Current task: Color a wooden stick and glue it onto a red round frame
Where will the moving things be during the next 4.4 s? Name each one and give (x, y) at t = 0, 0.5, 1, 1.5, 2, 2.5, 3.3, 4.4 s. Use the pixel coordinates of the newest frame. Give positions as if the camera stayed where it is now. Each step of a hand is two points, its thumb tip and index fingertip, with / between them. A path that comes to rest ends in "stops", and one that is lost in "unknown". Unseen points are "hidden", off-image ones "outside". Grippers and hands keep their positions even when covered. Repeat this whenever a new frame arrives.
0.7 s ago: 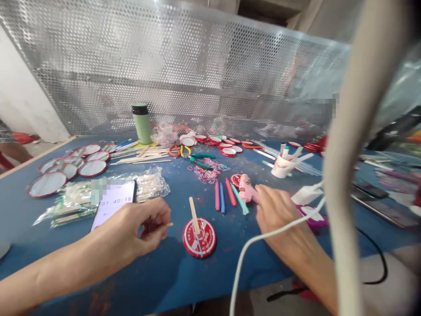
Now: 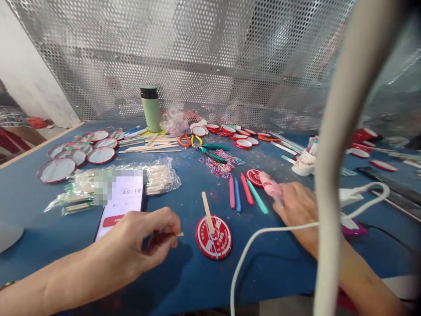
pink hot glue gun: (273, 189) (277, 183) (248, 189) (242, 186) stops
short wooden stick piece: (180, 234) (182, 232) (189, 228) (191, 225) (190, 229) stops
left hand: (165, 240)/(173, 242) (172, 232)/(185, 237) (180, 230)/(189, 227) (187, 222)/(187, 232) (186, 220)/(183, 235) (186, 224)/(181, 239) (185, 222)/(184, 235) (186, 227)/(188, 233)
right hand: (279, 195)/(281, 198) (267, 194)/(272, 199) (243, 201)/(258, 216) (237, 199)/(255, 216) (237, 200)/(248, 215) (237, 200)/(256, 218) stops

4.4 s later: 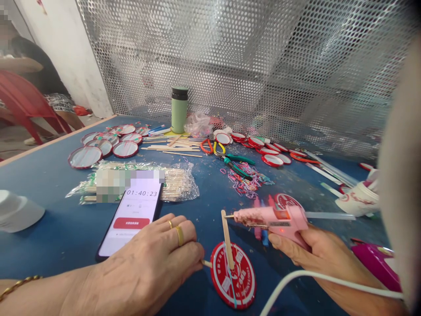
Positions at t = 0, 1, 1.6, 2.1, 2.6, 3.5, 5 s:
pink hot glue gun: (276, 219) (281, 220) (294, 228) (295, 229) (294, 230) (295, 231) (300, 228)
short wooden stick piece: (207, 263) (207, 233) (226, 217) (230, 219) stops
left hand: (203, 259)/(203, 264) (197, 231)/(198, 241) (215, 213)/(215, 219) (219, 216)/(220, 224) (220, 217)/(220, 224) (221, 216)/(221, 222) (216, 212)/(216, 217)
right hand: (266, 229)/(284, 260) (271, 231)/(298, 265) (284, 240)/(299, 272) (285, 242)/(292, 266) (285, 242)/(279, 251) (287, 243)/(282, 259) (286, 240)/(307, 275)

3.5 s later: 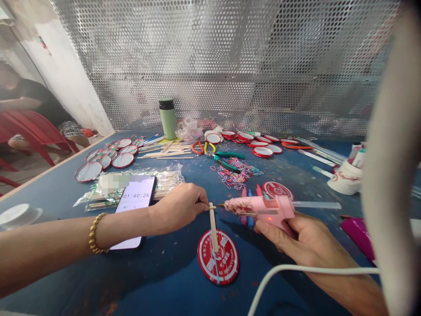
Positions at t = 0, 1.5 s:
right hand: (254, 218)/(258, 236) (256, 216)/(278, 245)

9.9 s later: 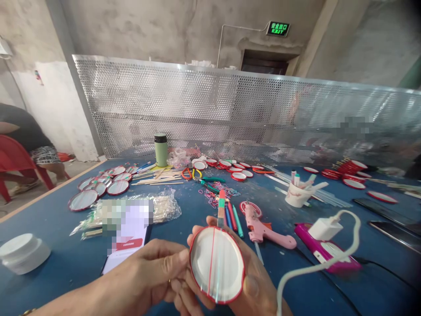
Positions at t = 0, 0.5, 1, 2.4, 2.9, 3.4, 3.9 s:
red round lid frame with wooden stick: (216, 265) (214, 263) (201, 239) (206, 265) stops
thin wooden stick: hidden hidden (182, 279) hidden hidden (180, 307) hidden
left hand: (194, 245)/(209, 289) (201, 253)/(199, 280) (197, 237)/(190, 258) (202, 268)/(194, 280) (199, 268)/(194, 282) (198, 266)/(193, 281) (195, 265)/(193, 281)
right hand: (252, 285)/(209, 222) (244, 274)/(205, 225) (222, 230)/(214, 226) (218, 199)/(203, 218) (222, 202)/(207, 216) (224, 201)/(209, 212) (224, 205)/(209, 213)

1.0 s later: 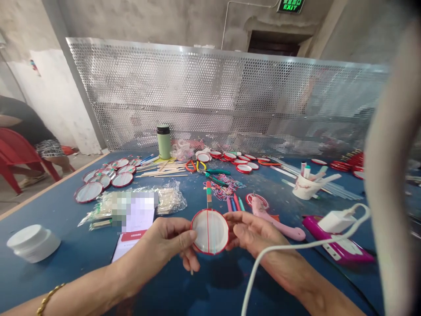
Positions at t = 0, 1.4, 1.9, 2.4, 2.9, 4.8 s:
red round lid frame with wooden stick: (210, 232) (215, 258) stops
thin wooden stick: (191, 271) hidden hidden (190, 297) hidden hidden
left hand: (206, 230)/(199, 250) (211, 260)/(203, 271) (208, 260)/(202, 272) (207, 258)/(202, 272) (203, 257)/(201, 272) (203, 260)/(201, 269)
right hand: (231, 223)/(222, 219) (227, 192)/(211, 210) (231, 194)/(215, 209) (233, 194)/(217, 205) (233, 198)/(216, 205) unknown

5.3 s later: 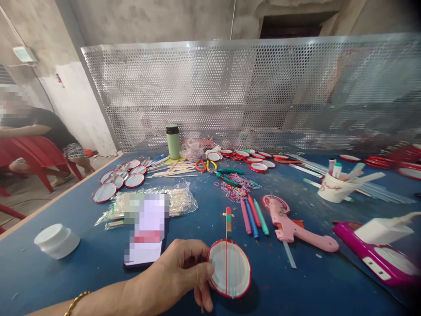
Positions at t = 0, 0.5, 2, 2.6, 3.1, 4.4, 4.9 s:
red round lid frame with wooden stick: (229, 269) (226, 266) (223, 262) (214, 236) (212, 243) (218, 251) (218, 245)
short wooden stick piece: (225, 214) (222, 212) hidden (208, 193) (210, 195) (216, 198) (215, 196)
thin wooden stick: (202, 309) (201, 307) (197, 299) (196, 276) hidden (198, 292) (198, 286)
left hand: (220, 265)/(215, 277) (215, 264)/(214, 276) (215, 254)/(211, 270) (204, 233)/(203, 249) (200, 241)/(201, 256) (208, 253)/(208, 268) (204, 243)/(205, 256)

